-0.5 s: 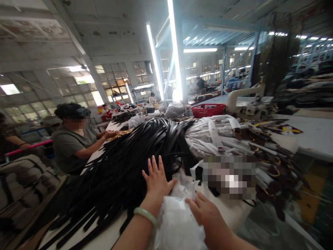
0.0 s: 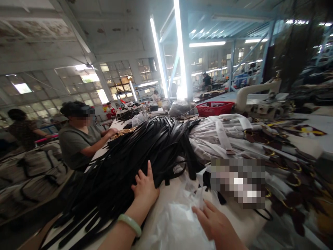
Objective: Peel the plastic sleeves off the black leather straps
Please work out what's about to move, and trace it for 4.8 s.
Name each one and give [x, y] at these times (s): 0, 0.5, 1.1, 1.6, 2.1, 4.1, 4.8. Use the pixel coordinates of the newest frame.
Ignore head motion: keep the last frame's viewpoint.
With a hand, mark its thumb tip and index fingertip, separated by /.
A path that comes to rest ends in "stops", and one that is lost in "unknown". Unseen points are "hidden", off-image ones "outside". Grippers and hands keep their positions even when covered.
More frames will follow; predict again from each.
bundle of translucent plastic sleeves: [181, 226] [178, 231] outside [137, 212] [129, 186] [135, 184] [135, 184]
pile of black leather straps: [143, 156] [143, 158] [145, 150] [143, 150] [149, 158] [153, 157] [153, 157]
left hand: [155, 187]/[148, 161] [141, 193]/[145, 169] [131, 175]/[140, 154] [139, 185]/[141, 159] [154, 204]/[142, 178] unknown
right hand: [201, 220]/[192, 211] [202, 221]/[192, 211] [166, 235]/[163, 229] unknown

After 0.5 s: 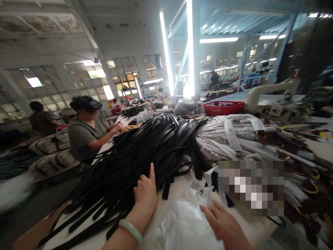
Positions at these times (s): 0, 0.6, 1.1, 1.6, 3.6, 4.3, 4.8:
bundle of translucent plastic sleeves: [183, 226] [156, 241] [143, 204] [135, 179] [141, 177] stops
pile of black leather straps: [148, 153] [151, 146] [149, 146] [155, 153] [159, 152] stops
left hand: [146, 187]/[150, 164] [138, 169]/[147, 149] [145, 179]/[147, 154] [159, 198]/[148, 172] unknown
right hand: [207, 219]/[198, 209] [171, 229]/[168, 223] unknown

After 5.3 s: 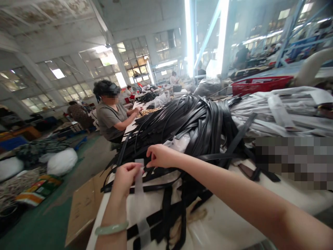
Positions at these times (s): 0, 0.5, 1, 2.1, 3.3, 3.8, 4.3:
long translucent plastic sleeve: [142, 205] [118, 212] [141, 201] [152, 198] [147, 228] [131, 233] outside
black leather strap: hidden [155, 175] [210, 166] [188, 163] [184, 182] [183, 196] [154, 181]
left hand: [144, 166]/[140, 166] [128, 165]/[122, 169] [153, 167]/[148, 173] [162, 173]/[162, 174] [160, 191]/[161, 200] [175, 199]/[179, 207] [114, 212]/[117, 210]
right hand: [149, 169]/[150, 167] [145, 166]/[145, 164] [185, 146]/[181, 151] [186, 162]/[183, 165] [190, 185]/[192, 187] [192, 200]/[195, 202] [182, 169]/[179, 172]

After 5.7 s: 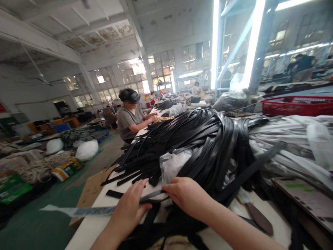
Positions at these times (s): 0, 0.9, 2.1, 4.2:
long translucent plastic sleeve: [88, 211] [98, 208] outside hidden
black leather strap: [153, 195] [156, 199] outside hidden
left hand: [149, 201]/[151, 184] [143, 192]/[142, 201] [1, 198]/outside unknown
right hand: [169, 194]/[163, 194] [173, 207]/[174, 200] [161, 202]/[160, 200] [191, 158]/[188, 156]

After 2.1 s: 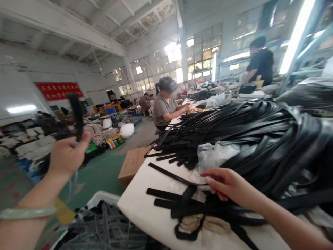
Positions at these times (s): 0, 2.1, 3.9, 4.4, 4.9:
long translucent plastic sleeve: hidden [231, 150] [197, 156] [158, 170] [176, 191]
right hand: [205, 178]/[200, 178] [245, 148]/[239, 146] [224, 204]/[207, 205] [202, 182]/[212, 191] [199, 189]/[211, 195]

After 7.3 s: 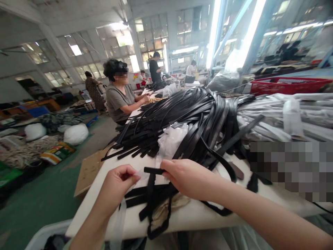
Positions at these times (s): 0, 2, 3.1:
long translucent plastic sleeve: [120, 219] outside outside
black leather strap: [159, 171] outside outside
left hand: [142, 176]/[135, 179] outside outside
right hand: [164, 175]/[167, 176] outside outside

